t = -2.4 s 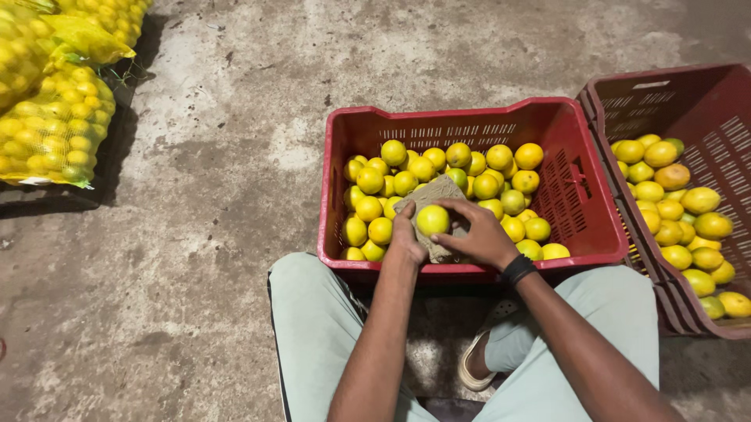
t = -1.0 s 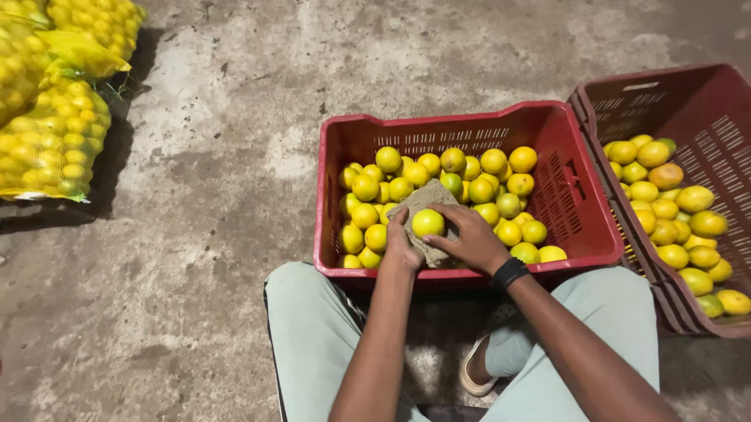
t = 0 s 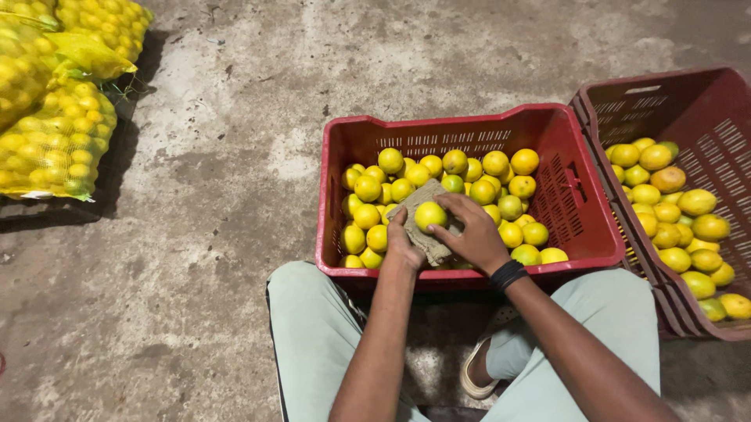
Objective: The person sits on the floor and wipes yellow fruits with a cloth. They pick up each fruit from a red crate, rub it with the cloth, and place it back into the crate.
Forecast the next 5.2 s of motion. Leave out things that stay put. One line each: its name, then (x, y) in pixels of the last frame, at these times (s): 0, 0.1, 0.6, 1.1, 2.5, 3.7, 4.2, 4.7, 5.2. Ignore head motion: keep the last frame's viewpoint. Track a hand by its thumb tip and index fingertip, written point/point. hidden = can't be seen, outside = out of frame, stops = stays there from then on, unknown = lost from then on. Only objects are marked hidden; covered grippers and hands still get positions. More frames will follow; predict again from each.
grey-brown cloth: (420, 223) (420, 222) (420, 222) (418, 222) (423, 202) (423, 201) (418, 217) stops

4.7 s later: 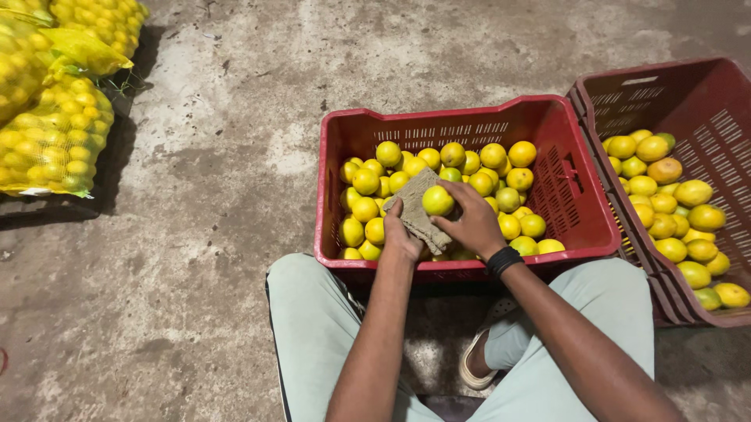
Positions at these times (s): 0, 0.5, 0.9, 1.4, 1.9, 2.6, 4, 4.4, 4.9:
yellow-green citrus fruit: (438, 200) (431, 208) (436, 204) (425, 209) (422, 218) (443, 194) (430, 209) stops

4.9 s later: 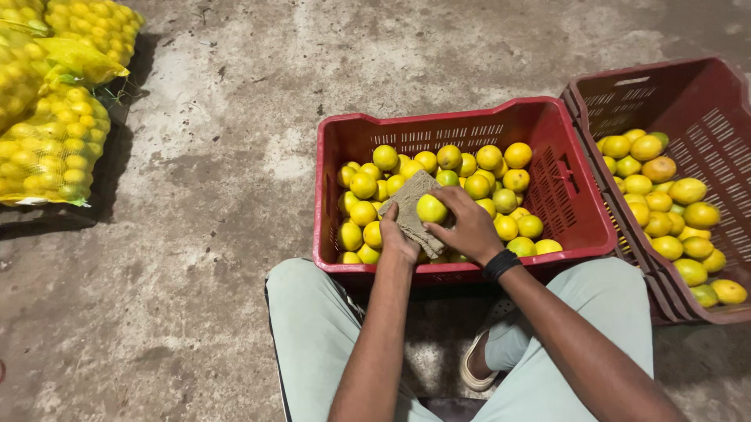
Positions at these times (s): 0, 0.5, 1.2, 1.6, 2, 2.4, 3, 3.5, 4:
grey-brown cloth: (412, 212) (413, 212) (415, 203) (417, 202) (416, 202) (418, 198) (412, 210) (415, 203) (415, 204)
yellow-green citrus fruit: (432, 209) (432, 209) (429, 218) (424, 228) (426, 220) (420, 222) (431, 215) stops
right hand: (425, 228)/(430, 193) (427, 228)/(431, 191) (424, 237)/(425, 203) (426, 245)/(419, 210) (425, 239)/(421, 202) (424, 239)/(421, 201) (425, 237)/(425, 202) (428, 239)/(425, 203) (431, 231)/(432, 198)

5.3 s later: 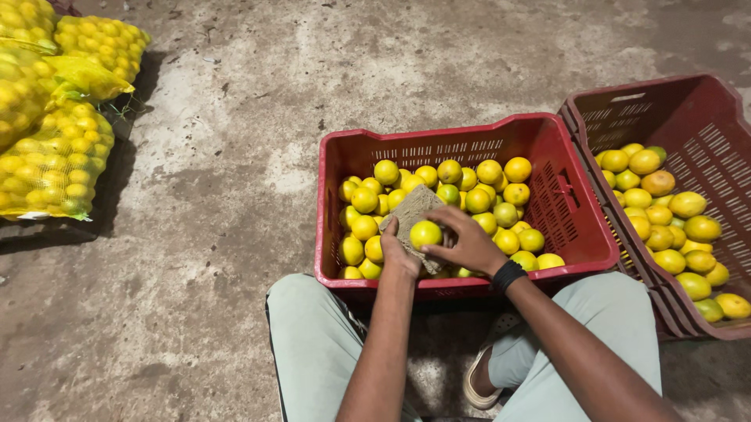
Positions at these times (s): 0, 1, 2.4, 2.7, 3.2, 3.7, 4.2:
grey-brown cloth: (413, 216) (414, 214) (424, 225) (424, 227) (418, 210) (418, 219) (417, 218)
yellow-green citrus fruit: (426, 236) (424, 232) (692, 242) stops
yellow citrus fruit: (478, 200) (478, 200) (468, 199) (450, 187) (422, 232) (428, 238) (426, 238)
right hand: (424, 250)/(424, 214) (426, 251)/(423, 215) (468, 212)/(468, 186) (451, 202)/(453, 175) (426, 243)/(427, 216) (422, 248)/(423, 221) (424, 253)/(429, 225)

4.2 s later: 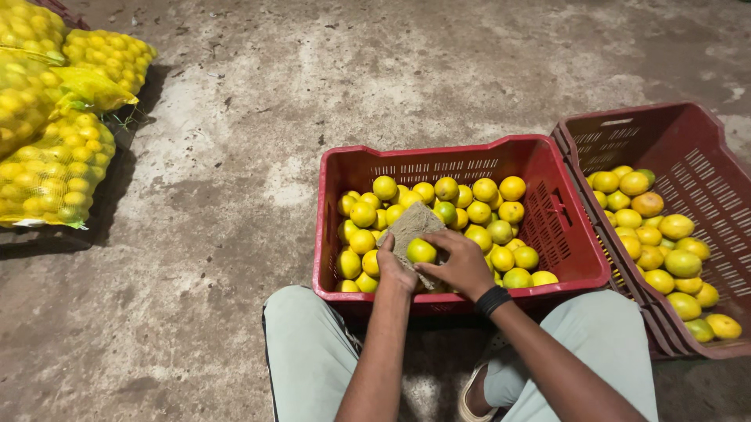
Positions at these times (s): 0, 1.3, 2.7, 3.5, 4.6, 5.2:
right hand: (419, 266)/(424, 238) (417, 254)/(423, 222) (419, 252)/(417, 233) (414, 265)/(415, 231) (411, 266)/(409, 233) (416, 256)/(412, 226)

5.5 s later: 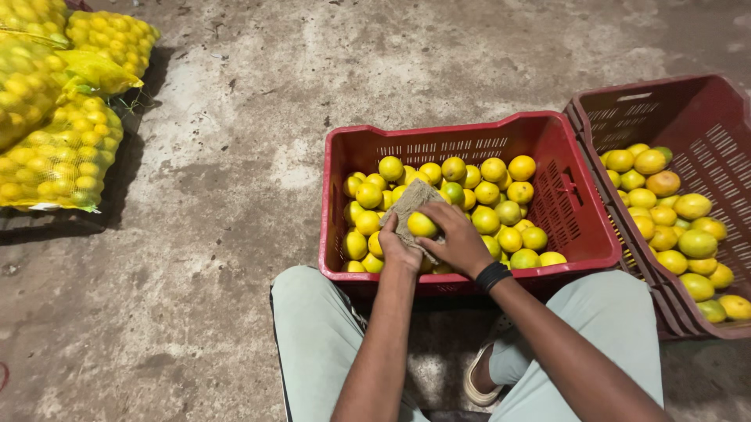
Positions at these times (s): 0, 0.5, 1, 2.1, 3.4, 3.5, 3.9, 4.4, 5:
yellow citrus fruit: (422, 224) (426, 217) (418, 221) (424, 226) (418, 239) (418, 231) (424, 236) stops

